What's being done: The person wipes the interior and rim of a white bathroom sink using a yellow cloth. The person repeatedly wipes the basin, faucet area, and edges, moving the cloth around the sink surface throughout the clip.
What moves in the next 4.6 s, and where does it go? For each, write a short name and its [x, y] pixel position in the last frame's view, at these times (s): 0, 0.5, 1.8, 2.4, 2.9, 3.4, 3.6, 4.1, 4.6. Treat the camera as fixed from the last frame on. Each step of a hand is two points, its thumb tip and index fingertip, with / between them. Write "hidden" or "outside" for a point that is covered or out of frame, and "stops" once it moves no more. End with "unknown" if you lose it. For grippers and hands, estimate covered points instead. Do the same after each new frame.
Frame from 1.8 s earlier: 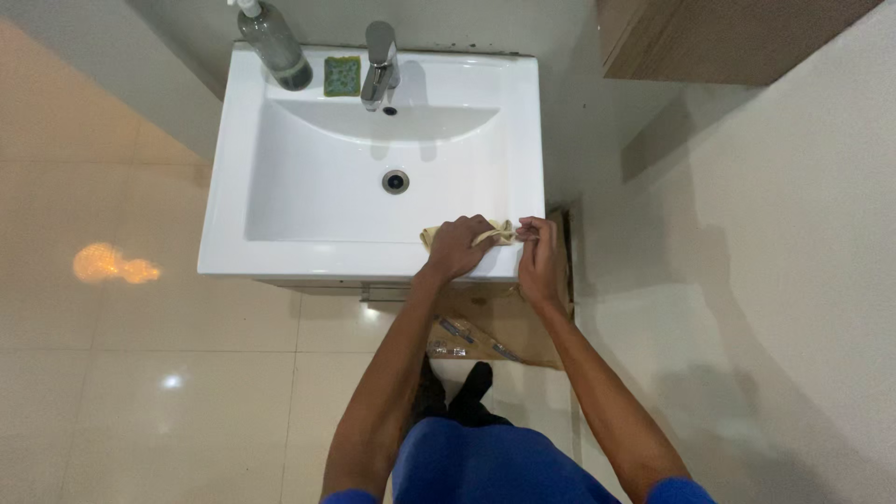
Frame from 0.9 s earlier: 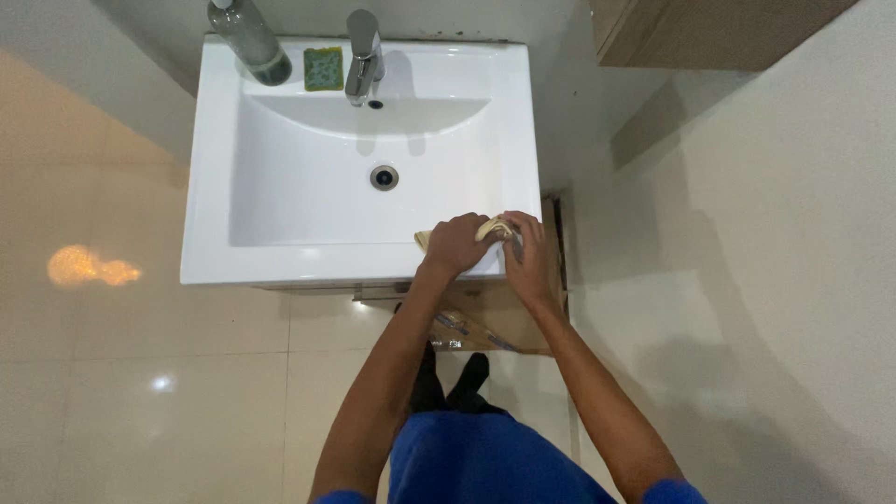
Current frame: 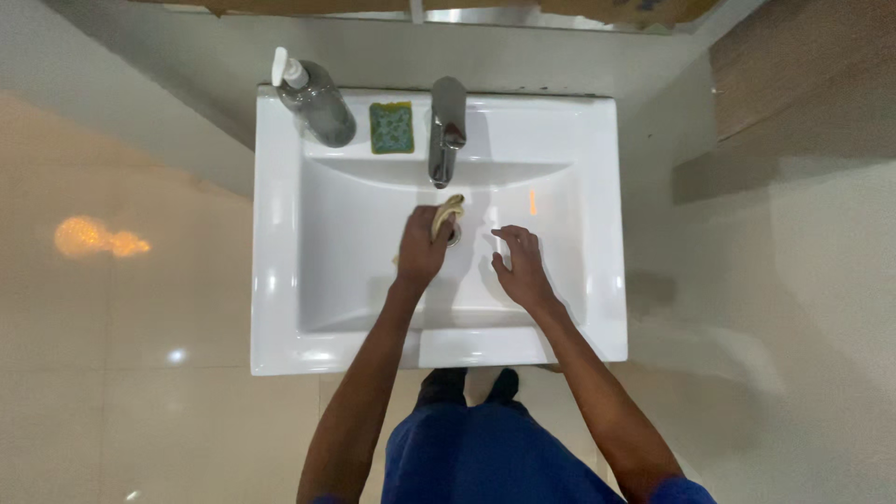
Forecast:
yellow cloth: [441, 221] [416, 213] [426, 217] [435, 235] [441, 243] [452, 243] [451, 227] [458, 206] [434, 222]
left hand: [451, 220]/[448, 208] [446, 211]/[432, 195] [445, 222]/[443, 194] [453, 236]/[449, 226] [460, 248]/[454, 237] [441, 267]/[455, 234] [445, 240]/[459, 223] [449, 219]/[466, 206] [425, 229]/[442, 224]
right hand: [496, 258]/[494, 232] [478, 258]/[476, 232] [476, 249]/[476, 223] [481, 255]/[481, 225] [472, 256]/[471, 220] [471, 252]/[475, 234] [473, 244]/[480, 222] [474, 229]/[476, 208] [446, 240]/[452, 227]

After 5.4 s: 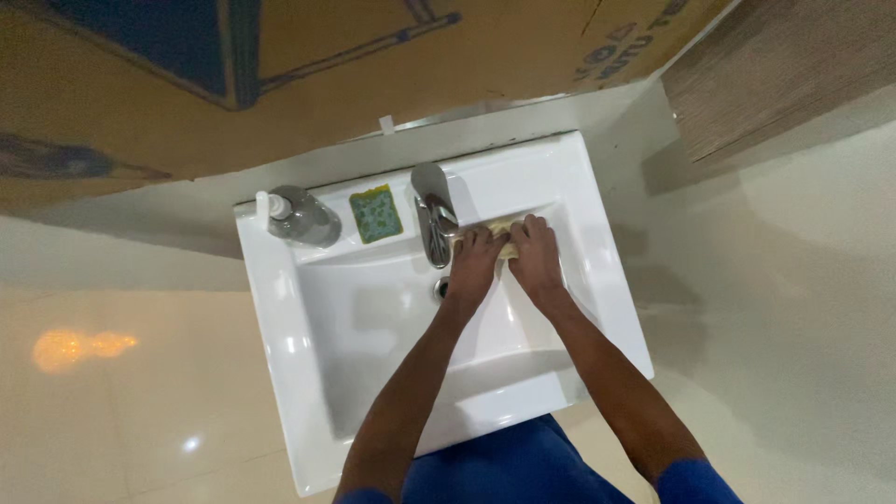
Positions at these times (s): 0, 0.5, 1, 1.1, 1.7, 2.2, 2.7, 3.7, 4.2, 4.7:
yellow cloth: [497, 235] [503, 231] [499, 236] [498, 237] [423, 274] [411, 287] [412, 299] [400, 312] [420, 344] [431, 368]
left hand: [489, 256]/[504, 234] [495, 254]/[509, 228] [493, 255]/[503, 232] [489, 257]/[501, 233] [422, 287]/[426, 269] [414, 308]/[414, 283] [400, 305]/[408, 293] [396, 331]/[400, 317] [415, 370]/[415, 352] [440, 386]/[419, 376]
right hand: [515, 259]/[512, 233] [526, 251]/[519, 228] [521, 254]/[516, 227] [517, 253]/[512, 227] [445, 289]/[440, 262] [440, 304]/[416, 283] [438, 308]/[419, 287] [425, 319]/[404, 310] [448, 352]/[434, 343] [441, 375]/[450, 368]

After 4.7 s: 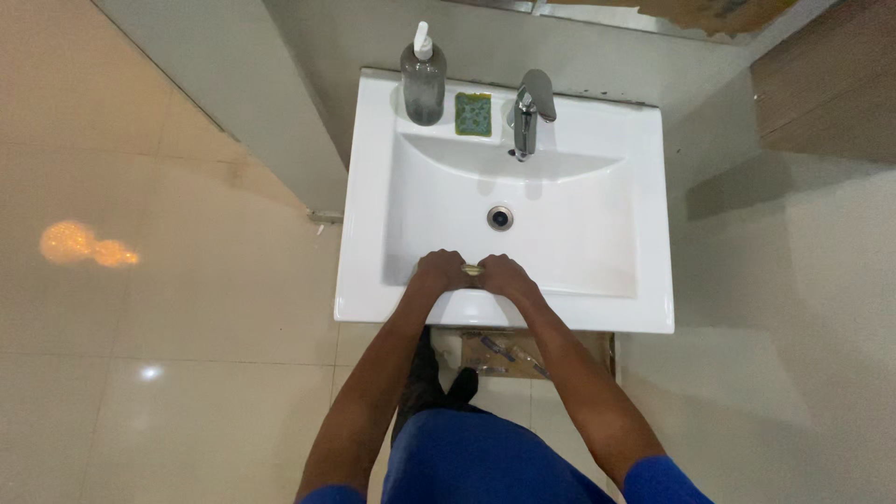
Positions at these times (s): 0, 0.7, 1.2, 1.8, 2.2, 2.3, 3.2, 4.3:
yellow cloth: [469, 272] [470, 276] [487, 241] [505, 188] [501, 206] [500, 208] [495, 242] [508, 261]
left hand: [475, 285]/[456, 275] [466, 284]/[457, 282] [483, 255]/[484, 241] [503, 198]/[514, 188] [497, 220]/[508, 210] [496, 224]/[507, 215] [492, 255]/[484, 240] [498, 263]/[495, 254]
right hand: [475, 280]/[483, 280] [478, 280]/[480, 284] [497, 244]/[501, 238] [532, 208]/[520, 185] [528, 227]/[512, 209] [528, 232]/[512, 213] [517, 260]/[517, 254] [526, 265]/[517, 259]

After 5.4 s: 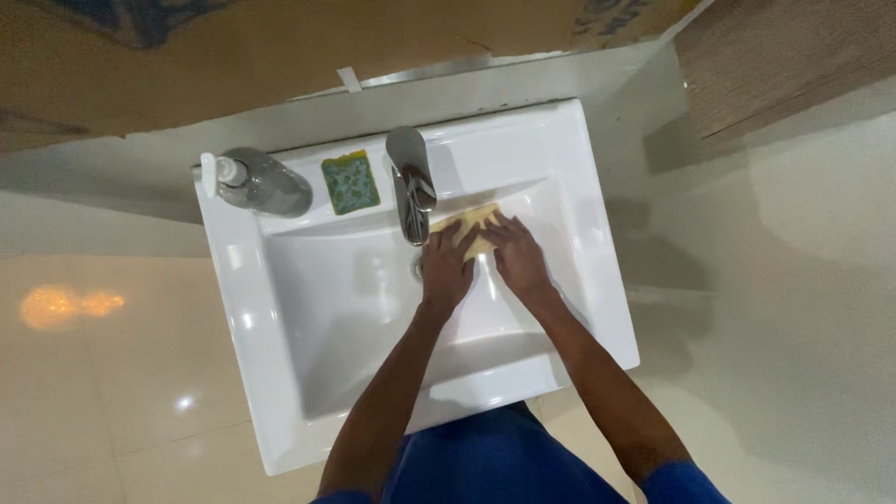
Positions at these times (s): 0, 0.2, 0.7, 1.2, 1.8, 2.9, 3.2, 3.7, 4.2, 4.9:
yellow cloth: [470, 231] [468, 237] [476, 271] [485, 301] [493, 310] [522, 222] [532, 240] [545, 281] [554, 323] [542, 317]
left hand: [470, 260]/[477, 223] [468, 266]/[478, 230] [474, 296]/[486, 270] [478, 318]/[483, 304] [487, 304]/[484, 301] [517, 249]/[524, 220] [521, 267]/[531, 237] [534, 302]/[542, 275] [542, 328]/[546, 311] [523, 309]/[531, 295]
right hand: [501, 250]/[481, 230] [502, 258]/[482, 239] [509, 286]/[492, 270] [511, 315]/[503, 304] [512, 302]/[504, 299] [550, 238]/[526, 225] [555, 257]/[534, 242] [569, 303]/[550, 286] [579, 340]/[563, 327] [560, 330]/[567, 301]

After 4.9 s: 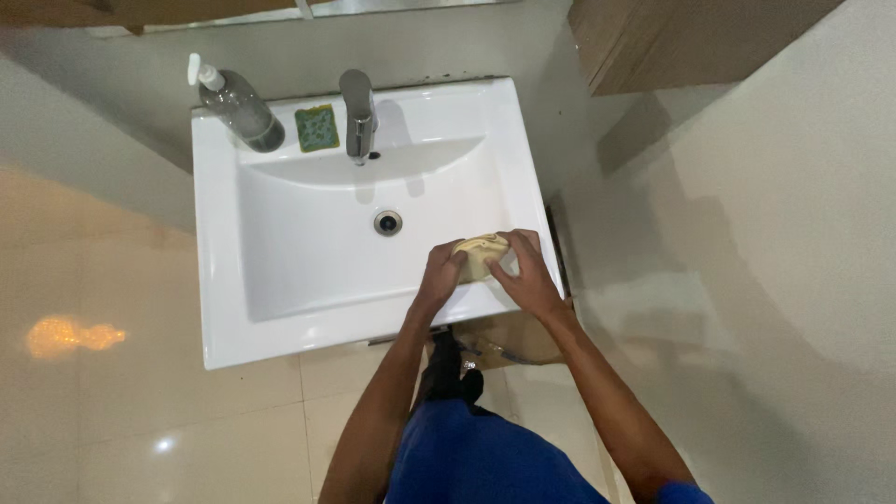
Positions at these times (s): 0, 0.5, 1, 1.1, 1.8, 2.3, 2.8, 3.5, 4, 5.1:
yellow cloth: [479, 256] [464, 218] [433, 83] [432, 86] [432, 103] [488, 106] [499, 99] [434, 105] [426, 126] [434, 104]
left hand: [464, 254]/[475, 245] [470, 215]/[466, 204] [425, 109]/[441, 65] [424, 111]/[439, 69] [457, 125]/[452, 88] [512, 127]/[513, 93] [503, 118]/[518, 98] [433, 131]/[446, 101] [427, 157]/[435, 122] [447, 131]/[443, 79]
right hand: [488, 258]/[496, 236] [474, 199]/[472, 177] [483, 156]/[479, 135] [486, 154]/[481, 134] [492, 136]/[491, 110] [515, 121]/[521, 93] [518, 116]/[523, 91] [452, 122]/[449, 92] [447, 154]/[436, 115] [485, 141]/[478, 111]

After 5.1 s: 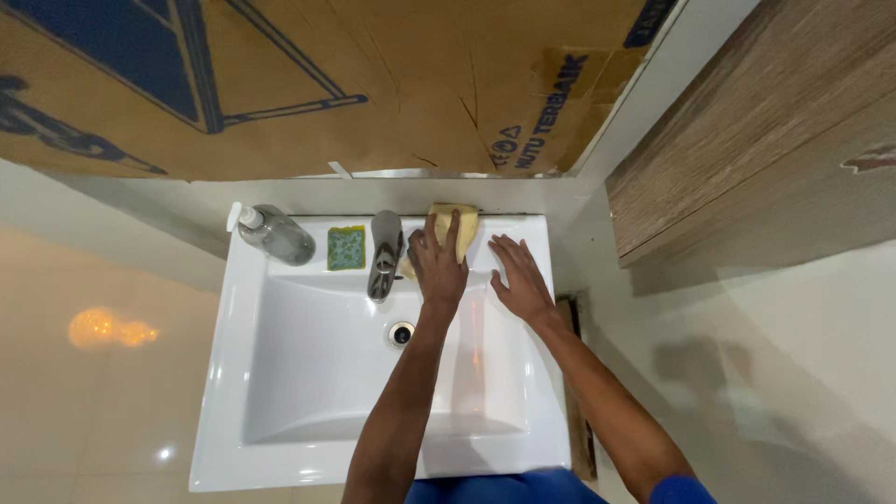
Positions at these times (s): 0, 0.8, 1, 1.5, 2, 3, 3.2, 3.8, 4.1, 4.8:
yellow cloth: [445, 234] [479, 252] [458, 249] [492, 251] [506, 249] [500, 232] [484, 229] [436, 248] [425, 265] [442, 244]
left hand: [457, 258]/[457, 213] [499, 275]/[476, 241] [471, 270]/[460, 234] [495, 266]/[491, 243] [518, 267]/[507, 241] [499, 261]/[510, 223] [479, 254]/[490, 215] [451, 270]/[434, 237] [441, 289]/[421, 252] [452, 268]/[440, 232]
right hand: [495, 273]/[490, 242] [499, 277]/[494, 246] [504, 274]/[498, 247] [524, 271]/[519, 243] [535, 262]/[532, 239] [520, 254]/[512, 224] [499, 256]/[497, 221] [455, 270]/[437, 236] [444, 283]/[425, 253] [464, 259]/[447, 234]

